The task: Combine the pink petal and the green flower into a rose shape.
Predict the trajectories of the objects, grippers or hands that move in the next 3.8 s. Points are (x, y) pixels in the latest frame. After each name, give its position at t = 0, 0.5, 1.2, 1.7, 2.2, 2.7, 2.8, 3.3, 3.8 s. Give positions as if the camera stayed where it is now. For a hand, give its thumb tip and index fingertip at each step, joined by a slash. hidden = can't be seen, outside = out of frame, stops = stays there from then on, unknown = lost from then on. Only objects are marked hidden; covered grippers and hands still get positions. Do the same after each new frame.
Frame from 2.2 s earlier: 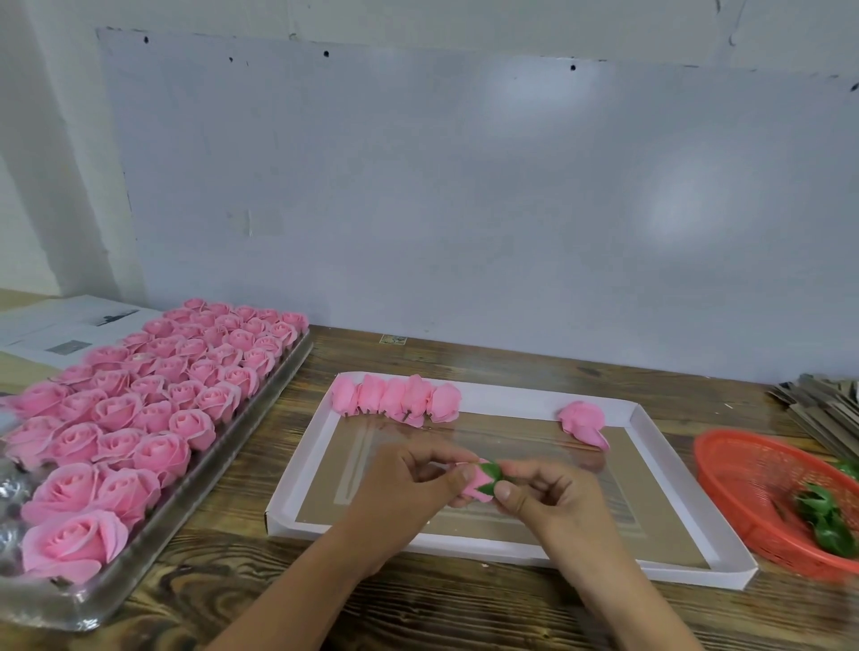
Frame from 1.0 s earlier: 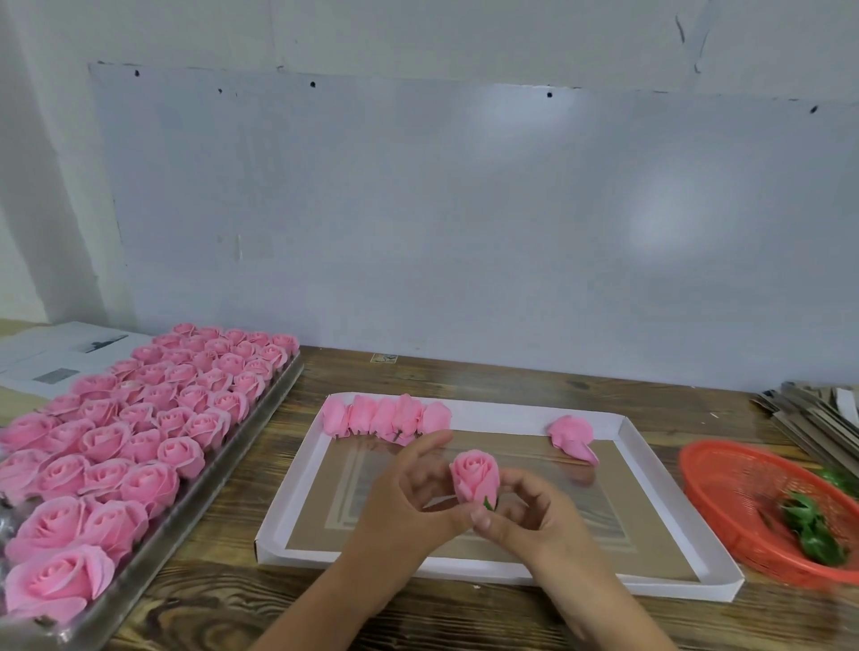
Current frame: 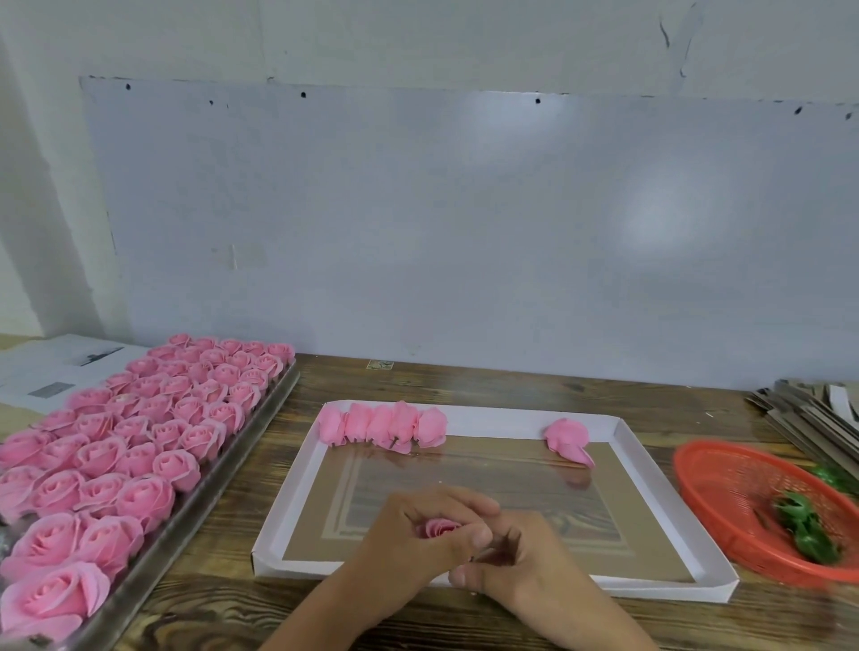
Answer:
pink rose with green sepal: (444, 530) (450, 520) (468, 499) (447, 523) (453, 533) (455, 509) (454, 525) (452, 517) (469, 487)
left hand: (493, 524)/(496, 524) (490, 519)/(488, 469) (493, 521)/(483, 457) (487, 527)/(497, 519) (477, 498)/(486, 509) (486, 509)/(485, 470) (478, 494)/(489, 493) (501, 524)/(499, 483) (482, 508)/(481, 466)
right hand: (448, 573)/(442, 562) (443, 557)/(438, 542) (452, 546)/(443, 504) (435, 564)/(430, 520) (439, 569)/(449, 551) (444, 553)/(446, 536) (439, 562)/(446, 541) (441, 556)/(438, 524) (450, 527)/(456, 496)

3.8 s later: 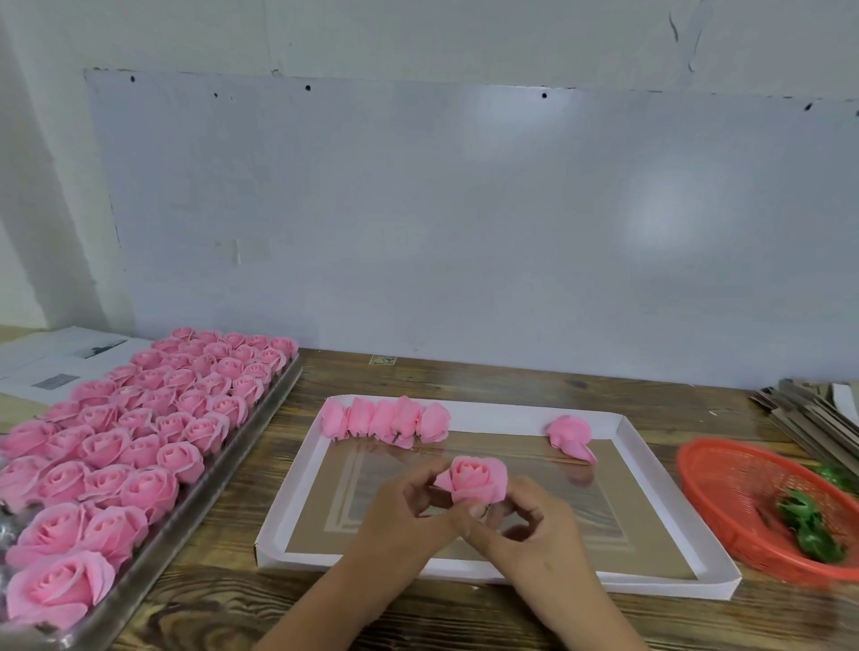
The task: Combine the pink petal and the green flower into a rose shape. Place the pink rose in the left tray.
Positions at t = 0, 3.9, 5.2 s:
pink rose with green sepal: (474, 482) outside hidden
pink rose: (434, 423) (434, 423) (486, 416)
left hand: (486, 503)/(484, 461) (233, 415)/(235, 400) (483, 437)/(466, 399)
right hand: (453, 521)/(459, 491) (481, 514)/(468, 489) (505, 487)/(505, 465)

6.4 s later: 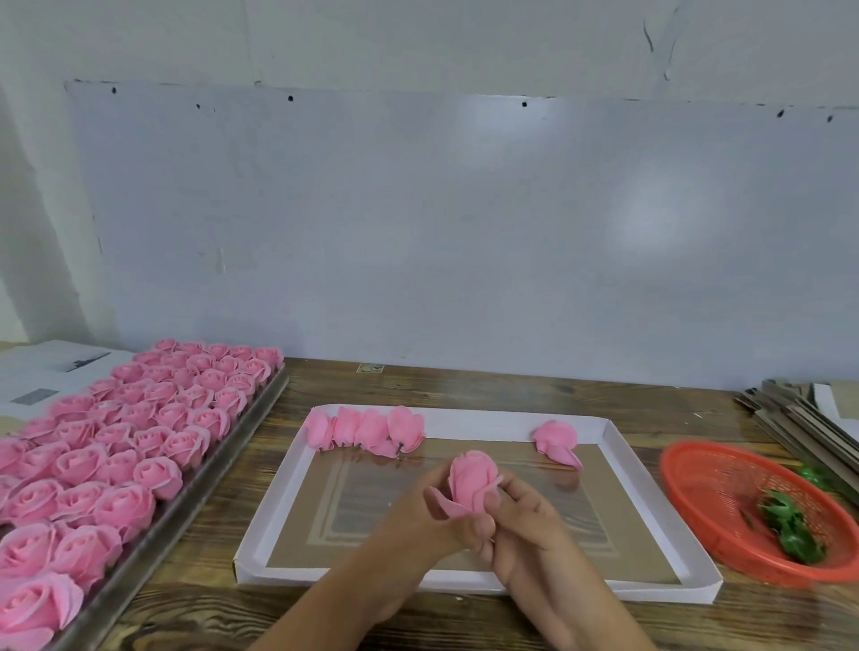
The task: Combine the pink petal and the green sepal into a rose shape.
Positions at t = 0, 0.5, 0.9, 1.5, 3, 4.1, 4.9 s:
pink rose: (471, 483) (446, 497) (445, 512) (436, 507) (466, 489) (471, 502) (476, 507)
left hand: (512, 521)/(500, 483) (494, 506)/(499, 483) (484, 479)/(494, 475) (466, 467)/(487, 486) (485, 496)/(485, 456) (487, 512)/(479, 476) (479, 510)/(476, 479)
right hand: (471, 509)/(454, 477) (458, 510)/(434, 485) (460, 508)/(424, 495) (447, 510)/(418, 513) (484, 489)/(474, 473) (489, 479)/(467, 502) (654, 449)/(642, 429)

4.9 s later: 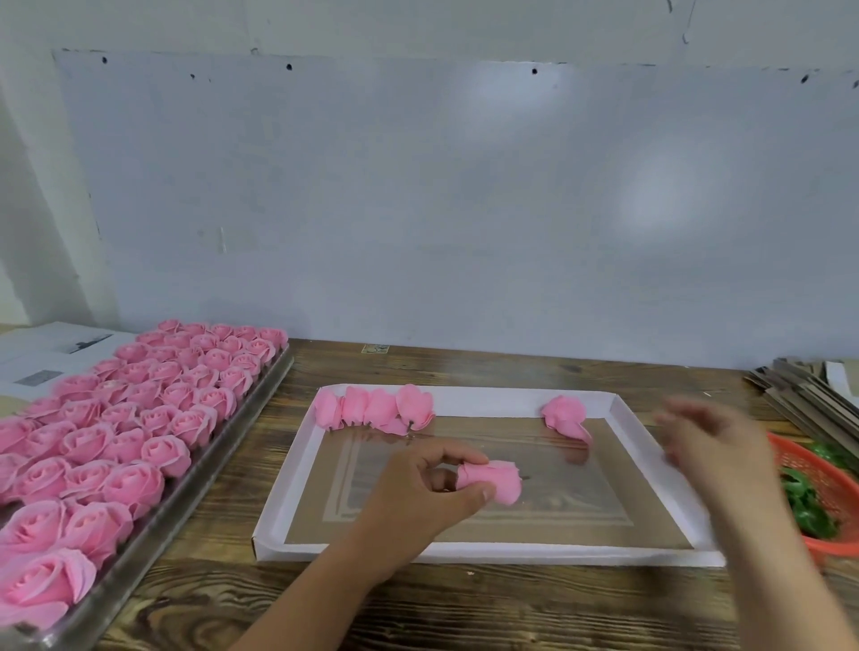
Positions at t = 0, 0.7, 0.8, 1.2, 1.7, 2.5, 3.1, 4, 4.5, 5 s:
pink rose: (491, 482) (499, 494) (499, 493) (498, 493) (496, 490) (496, 489) (496, 488) (492, 482) (476, 467) (477, 468)
green plastic sepal: hidden hidden hidden hidden hidden hidden hidden (538, 466) (508, 465) (506, 459)
right hand: (669, 426)/(656, 405) (764, 499)/(768, 486) (748, 496)/(768, 495) (772, 490)/(742, 473) (751, 491)/(732, 495) (761, 491)/(785, 505) (732, 466)/(773, 500) (536, 478)/(512, 462) (516, 482)/(498, 446) (509, 480)/(499, 450)

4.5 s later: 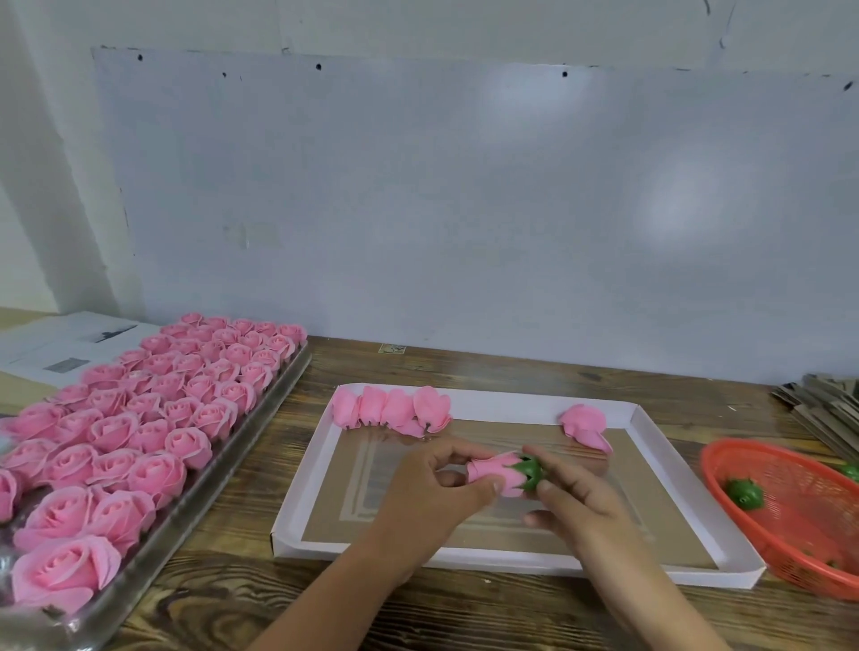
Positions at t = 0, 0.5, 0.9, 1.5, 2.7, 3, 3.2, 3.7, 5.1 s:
pink rose: (497, 474) (497, 475) (497, 472) (499, 483) (500, 467) (513, 482) (516, 487) (494, 523) (503, 501)
green plastic sepal: (529, 472) (527, 467) (523, 474) (522, 486) (520, 490) (510, 520) (523, 514) hidden hidden
left hand: (504, 480)/(500, 450) (505, 479)/(503, 452) (513, 484)/(510, 453) (515, 496)/(511, 447) (519, 485)/(490, 409) (514, 497)/(508, 425) (498, 462)/(513, 429) (530, 482)/(549, 480) (550, 538)/(545, 469)
right hand: (536, 491)/(519, 453) (529, 489)/(520, 457) (533, 493)/(513, 462) (529, 496)/(511, 464) (537, 494)/(518, 470) (508, 516)/(494, 486) (508, 522)/(489, 485) (489, 546)/(474, 506) (494, 539)/(485, 482)

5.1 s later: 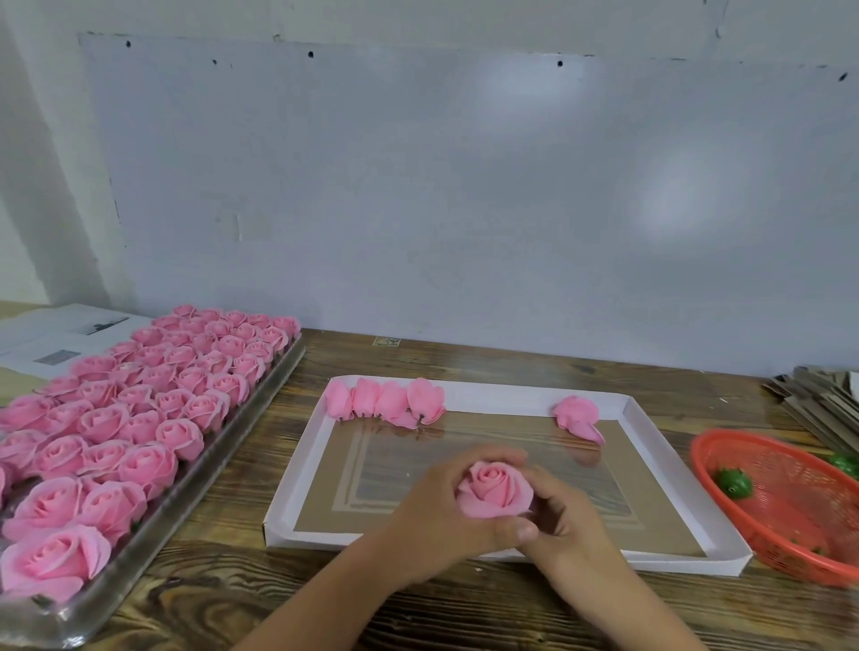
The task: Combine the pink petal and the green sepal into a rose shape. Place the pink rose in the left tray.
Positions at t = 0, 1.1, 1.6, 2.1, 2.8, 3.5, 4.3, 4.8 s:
pink rose: (494, 490) (497, 476) (200, 491) outside (20, 485) (15, 489) (22, 492) (15, 489)
left hand: (539, 526)/(535, 458) (518, 503)/(517, 445) (242, 527)/(235, 475) (35, 527)/(11, 490) (34, 526)/outside (19, 523)/(4, 493) (17, 529)/(39, 461) (13, 503)/(26, 435)
right hand: (484, 527)/(476, 472) (489, 515)/(485, 466) (505, 508)/(508, 447) (506, 504)/(508, 447) (509, 504)/(509, 448) (508, 506)/(507, 450) stops

